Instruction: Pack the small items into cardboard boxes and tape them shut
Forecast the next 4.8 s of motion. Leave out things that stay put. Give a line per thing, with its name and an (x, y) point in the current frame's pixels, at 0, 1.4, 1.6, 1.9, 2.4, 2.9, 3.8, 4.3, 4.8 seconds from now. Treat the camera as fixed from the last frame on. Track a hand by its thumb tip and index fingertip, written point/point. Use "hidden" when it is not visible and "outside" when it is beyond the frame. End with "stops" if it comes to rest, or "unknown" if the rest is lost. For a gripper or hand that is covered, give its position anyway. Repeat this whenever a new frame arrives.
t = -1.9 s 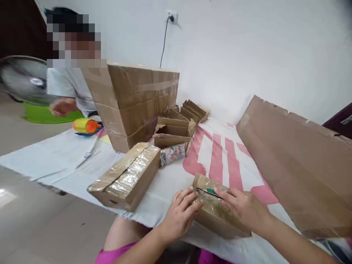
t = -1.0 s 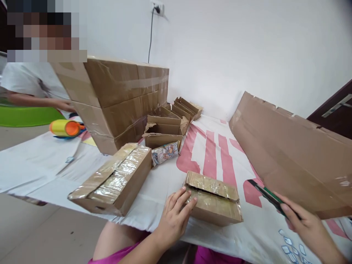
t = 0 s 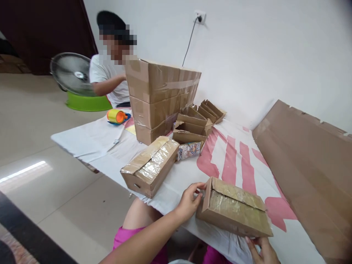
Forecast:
small taped cardboard box: (234, 209) (222, 204) stops
right hand: (248, 237)/(251, 235) outside (285, 250)/(283, 243) (255, 249)/(261, 221) (261, 235)/(263, 221) (258, 226)/(259, 217) (249, 208)/(243, 203) (237, 202)/(230, 203) (237, 203)/(231, 205)

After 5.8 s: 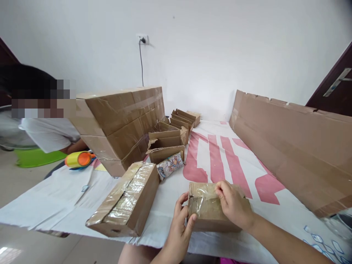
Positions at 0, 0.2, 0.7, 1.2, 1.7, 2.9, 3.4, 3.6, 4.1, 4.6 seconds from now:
small taped cardboard box: (215, 208) (218, 208) (219, 208) (226, 222) (223, 220) (222, 220) (221, 220) (224, 224) (226, 227) (226, 226)
left hand: (194, 214)/(198, 212) (194, 215)/(196, 217) (193, 221)/(197, 220) (197, 247)/(206, 236) (200, 238)/(207, 227) (199, 235)/(206, 203) (201, 234)/(205, 204) (201, 236)/(206, 205) (202, 236)/(208, 207) (204, 235)/(208, 206)
right hand: (220, 187)/(219, 193) (226, 177)/(225, 182) (232, 182)/(231, 189) (233, 183)/(229, 185) (224, 189)/(228, 193) (222, 189)/(222, 194) (218, 191)/(216, 196) (213, 200)/(210, 206) (218, 179)/(214, 177) (217, 202)/(215, 205)

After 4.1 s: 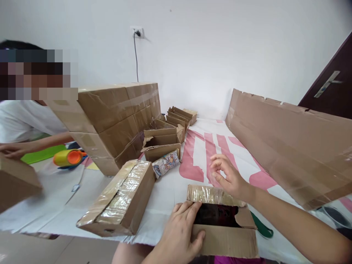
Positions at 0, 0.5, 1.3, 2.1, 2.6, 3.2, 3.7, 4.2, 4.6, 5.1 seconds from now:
small taped cardboard box: (221, 222) (221, 222) (220, 221) (216, 217) (218, 214) (218, 218) (214, 213) (184, 173) (179, 173) (179, 173)
red snack packet: (217, 216) (217, 216) (217, 216) (217, 216) (217, 216) (207, 210) (225, 173) (230, 198) (218, 205) (225, 163)
left hand: (198, 232)/(204, 203) (199, 231)/(203, 203) (199, 232)/(203, 204) (200, 226)/(203, 202) (204, 217)/(202, 190) (206, 242)/(201, 200) (200, 237)/(198, 205) (182, 190)/(194, 178) (202, 217)/(201, 199) (219, 171)/(216, 159)
right hand: (214, 176)/(210, 174) (213, 199)/(210, 202) (209, 169)/(207, 170) (302, 258)/(292, 247) (292, 235)/(289, 230) (215, 207)/(210, 204) (237, 173)/(237, 178) (242, 199)/(238, 199) (232, 217)/(236, 202) (233, 171)/(232, 163)

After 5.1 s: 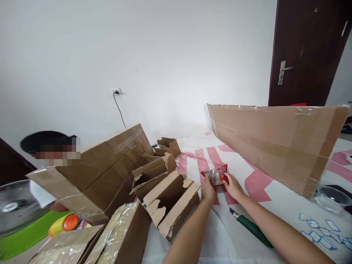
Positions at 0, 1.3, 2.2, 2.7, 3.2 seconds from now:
small taped cardboard box: (172, 203) (163, 192) (163, 188) (162, 185) (162, 185)
red snack packet: (215, 176) (218, 182) (208, 194) (172, 211) (170, 211)
pale purple illustrated packet: (156, 198) (156, 198) (156, 198) (156, 198) (131, 170)
left hand: (212, 187)/(206, 175) (164, 200)/(163, 202) (174, 201)/(174, 201) (149, 234)/(147, 205) (144, 163)/(142, 162)
right hand: (225, 181)/(222, 174) (227, 184)/(227, 180) (218, 190)/(219, 188) (189, 208)/(189, 214) (182, 177)/(182, 172)

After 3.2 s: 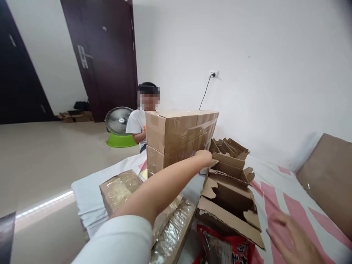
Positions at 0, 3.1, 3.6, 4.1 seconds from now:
small taped cardboard box: (230, 210) hidden hidden (218, 171)
red snack packet: (225, 248) (225, 248) (232, 222) (212, 186)
pale purple illustrated packet: (195, 153) (232, 165) hidden hidden

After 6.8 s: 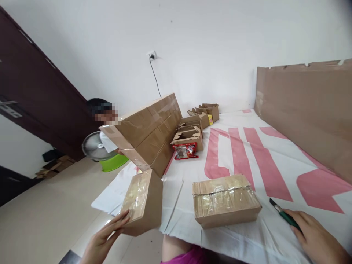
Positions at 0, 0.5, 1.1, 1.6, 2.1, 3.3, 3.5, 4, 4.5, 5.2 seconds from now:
green utility knife: (286, 216) (283, 214) (267, 207) (251, 199) (282, 203) (316, 243) stops
taped cardboard box: (225, 200) (225, 200) (231, 200) (227, 201) (232, 201) (232, 202) (231, 206) (236, 204) (240, 204) (237, 204)
left hand: (124, 226)/(130, 217) (190, 209)/(182, 192) (200, 202)/(199, 186) (201, 202)/(200, 188) (202, 201)/(201, 188) (205, 218)/(203, 204) (203, 226)/(197, 202) (198, 220)/(200, 218) (203, 209)/(202, 201) (203, 217)/(204, 208)
right hand: (291, 226)/(281, 212) (290, 221)/(278, 208) (258, 197)/(236, 184) (248, 204)/(225, 193) (285, 207)/(267, 194) (246, 214)/(244, 194) (255, 227)/(251, 222) (249, 228)/(242, 214) (251, 227)/(249, 218) (250, 224)/(244, 215)

